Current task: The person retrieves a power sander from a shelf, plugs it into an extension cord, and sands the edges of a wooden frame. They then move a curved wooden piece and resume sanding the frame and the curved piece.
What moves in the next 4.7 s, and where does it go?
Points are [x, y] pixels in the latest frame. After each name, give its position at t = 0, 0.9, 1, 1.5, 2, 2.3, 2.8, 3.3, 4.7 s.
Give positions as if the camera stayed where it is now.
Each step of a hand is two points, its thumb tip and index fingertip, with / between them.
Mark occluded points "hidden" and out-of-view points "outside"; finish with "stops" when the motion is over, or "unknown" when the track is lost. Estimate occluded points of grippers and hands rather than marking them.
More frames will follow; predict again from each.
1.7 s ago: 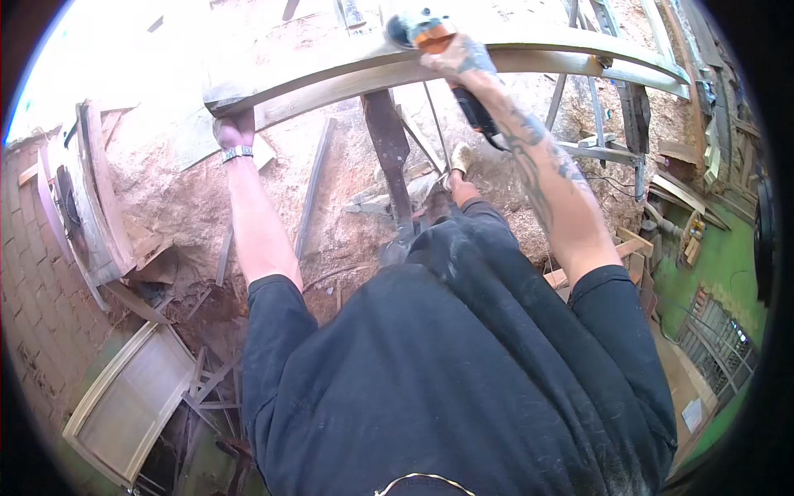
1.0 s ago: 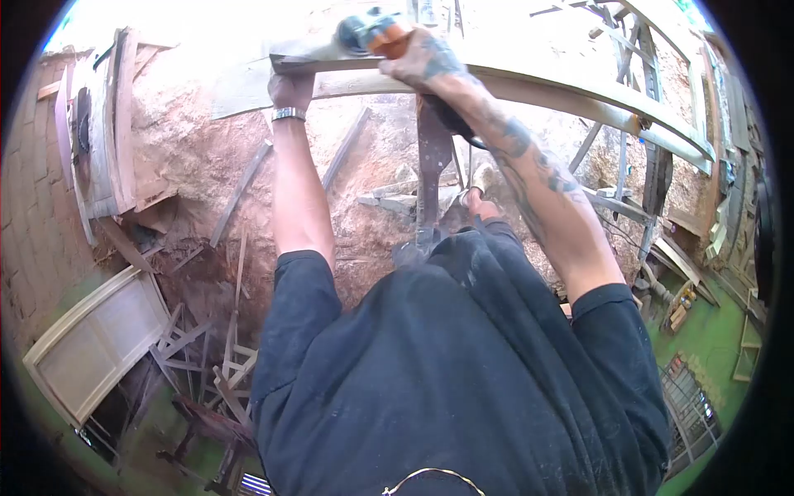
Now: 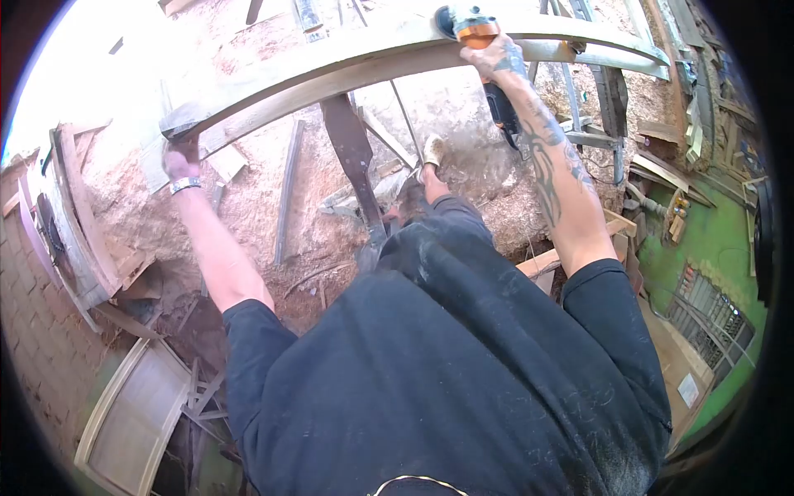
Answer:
orange and black power sander: [483, 52] [532, 61] [528, 58] [339, 71] [502, 53] [554, 48] [439, 45] [539, 49] [550, 56]
left hand: [165, 134]/[172, 117] [176, 98]/[176, 103] [177, 96]/[177, 101] [175, 100]/[176, 104] stops
right hand: [460, 51]/[480, 38] [503, 59]/[518, 55] [503, 57]/[518, 52] [338, 82]/[348, 71] [489, 54]/[504, 43] [537, 44]/[553, 43] [429, 52]/[437, 46] [518, 47]/[531, 38] [531, 53]/[546, 47]

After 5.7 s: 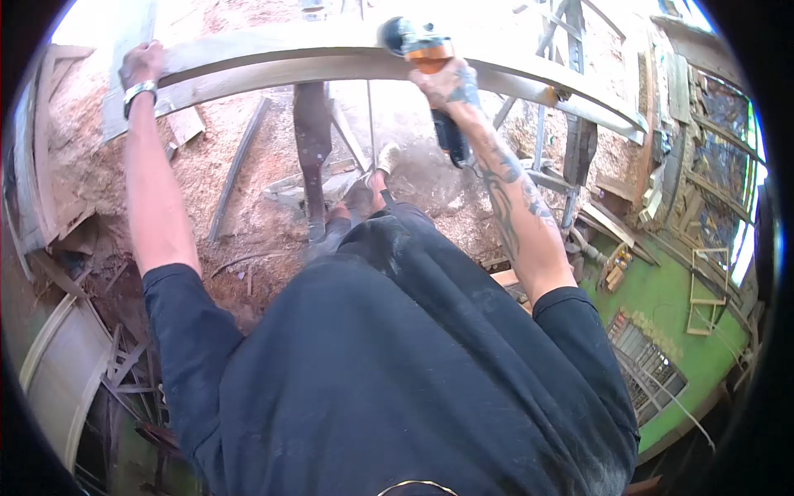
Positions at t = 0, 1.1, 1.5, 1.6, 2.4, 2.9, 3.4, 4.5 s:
orange and black power sander: [434, 73] [529, 82] [398, 48] [365, 45] [490, 73] [509, 75] [554, 95] [499, 80]
left hand: [154, 43]/[150, 47] [152, 45]/[153, 48] [156, 44]/[153, 46] [155, 46]/[152, 49] [153, 44]/[151, 47] [151, 44]/[151, 50] [151, 44]/[153, 50] [381, 54]/[382, 25]
right hand: [419, 73]/[435, 61] [512, 73]/[528, 73] [378, 52]/[391, 48] [343, 49]/[358, 44] [480, 71]/[494, 69] [504, 77]/[510, 74] [541, 91]/[548, 93] [496, 87]/[511, 86]

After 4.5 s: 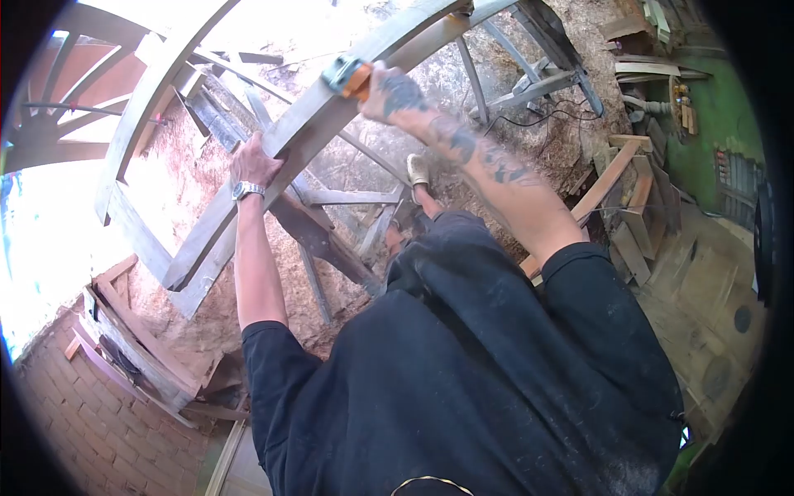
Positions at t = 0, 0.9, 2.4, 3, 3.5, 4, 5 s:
orange and black power sander: [365, 86] [359, 88] [483, 0] [414, 31] [476, 2] outside [485, 15]
right hand: [366, 96]/[383, 75] [365, 102]/[378, 81] [469, 10]/[482, 4] [415, 38]/[424, 28] [459, 7]/outside [470, 9]/[487, 1] [468, 18]/[485, 2]

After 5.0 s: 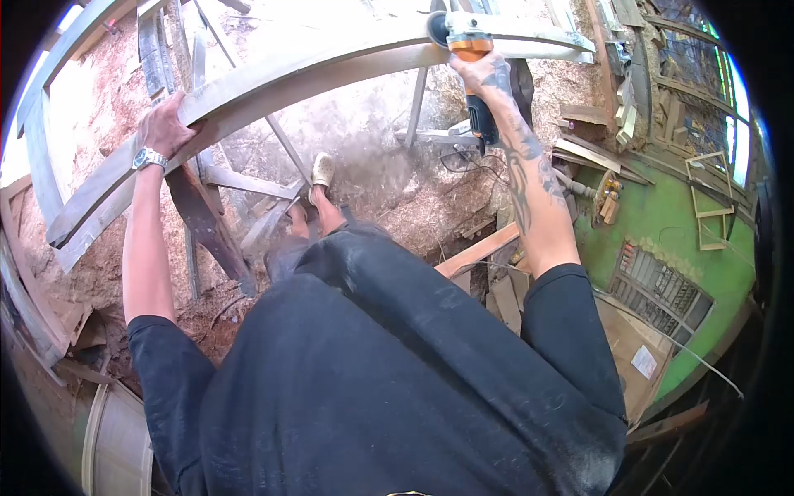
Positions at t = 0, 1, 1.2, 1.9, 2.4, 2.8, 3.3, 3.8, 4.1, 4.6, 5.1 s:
orange and black power sander: [473, 63] [457, 53] [482, 48] [478, 49] [290, 66] [448, 46] [536, 54] [501, 38] [515, 43] [529, 53] [529, 55]
left hand: [197, 123]/[184, 99] [192, 124]/[182, 98] [196, 122]/[184, 99] [193, 124]/[182, 101] [193, 122]/[182, 101] [196, 123]/[183, 98] [216, 117]/[200, 87] [381, 53]/[366, 26] [378, 45]/[371, 25] [386, 44]/[373, 23] [388, 45]/[374, 23]
right hand: [455, 60]/[481, 51] [434, 52]/[450, 40] [462, 45]/[481, 42] [454, 45]/[474, 45] [292, 83]/[307, 73] [431, 51]/[450, 45] [519, 50]/[529, 50] [495, 45]/[510, 42] [505, 41]/[519, 45] [515, 46]/[533, 53] [517, 51]/[531, 56]

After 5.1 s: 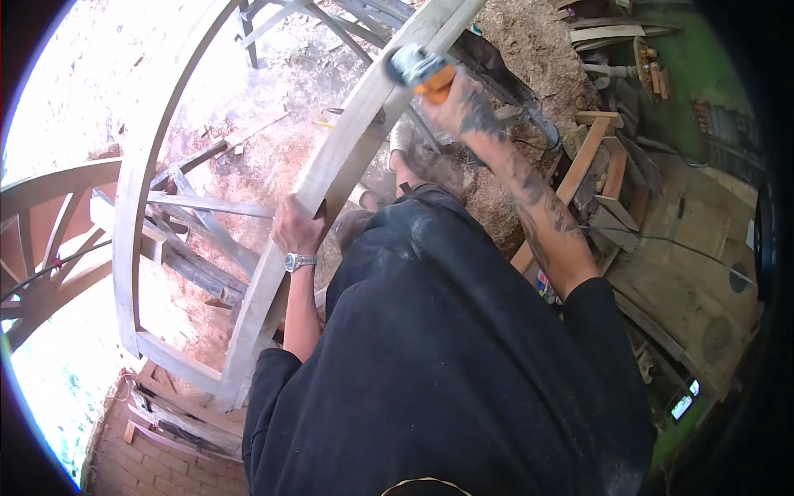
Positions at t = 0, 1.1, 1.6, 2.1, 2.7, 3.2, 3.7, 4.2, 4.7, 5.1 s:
orange and black power sander: [440, 88] [393, 111] [402, 102] [476, 21] [489, 3] outside outside [486, 31] outside outside
left hand: [321, 202]/[295, 197] [312, 212]/[295, 199] [323, 198]/[298, 188] [358, 139]/[330, 133] [356, 140]/[331, 129] stops
right hand: [422, 102]/[445, 82] [383, 125]/[402, 96] [392, 109]/[415, 80] [457, 27]/[474, 14] [473, 8]/outside [498, 0]/outside [488, 3]/outside [477, 39]/[484, 20] outside [475, 3]/outside

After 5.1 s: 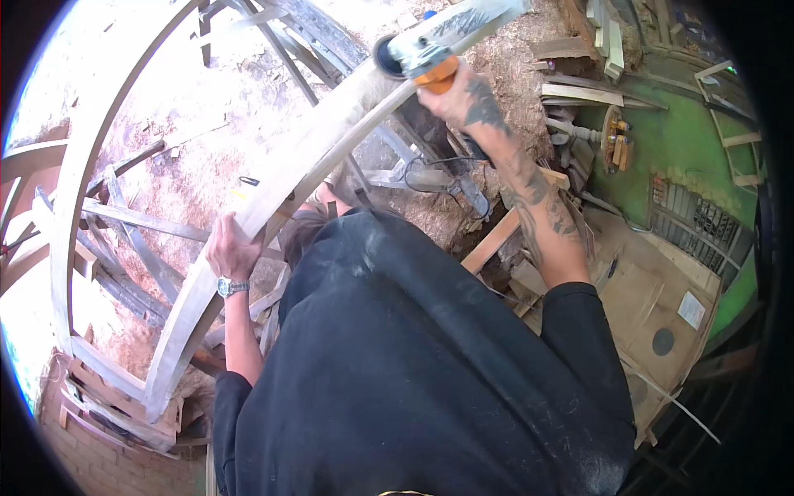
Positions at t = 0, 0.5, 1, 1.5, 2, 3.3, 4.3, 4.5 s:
orange and black power sander: [440, 79] [499, 55] [520, 42] [534, 40] [535, 41] [528, 38] [504, 58] [455, 103]
right hand: [419, 90]/[440, 69] [475, 52]/[494, 48] [499, 37]/[515, 41] [515, 33]/[531, 44] [514, 31]/[532, 43] [511, 32]/[526, 36] [484, 59]/[498, 56] [442, 107]/[457, 86]

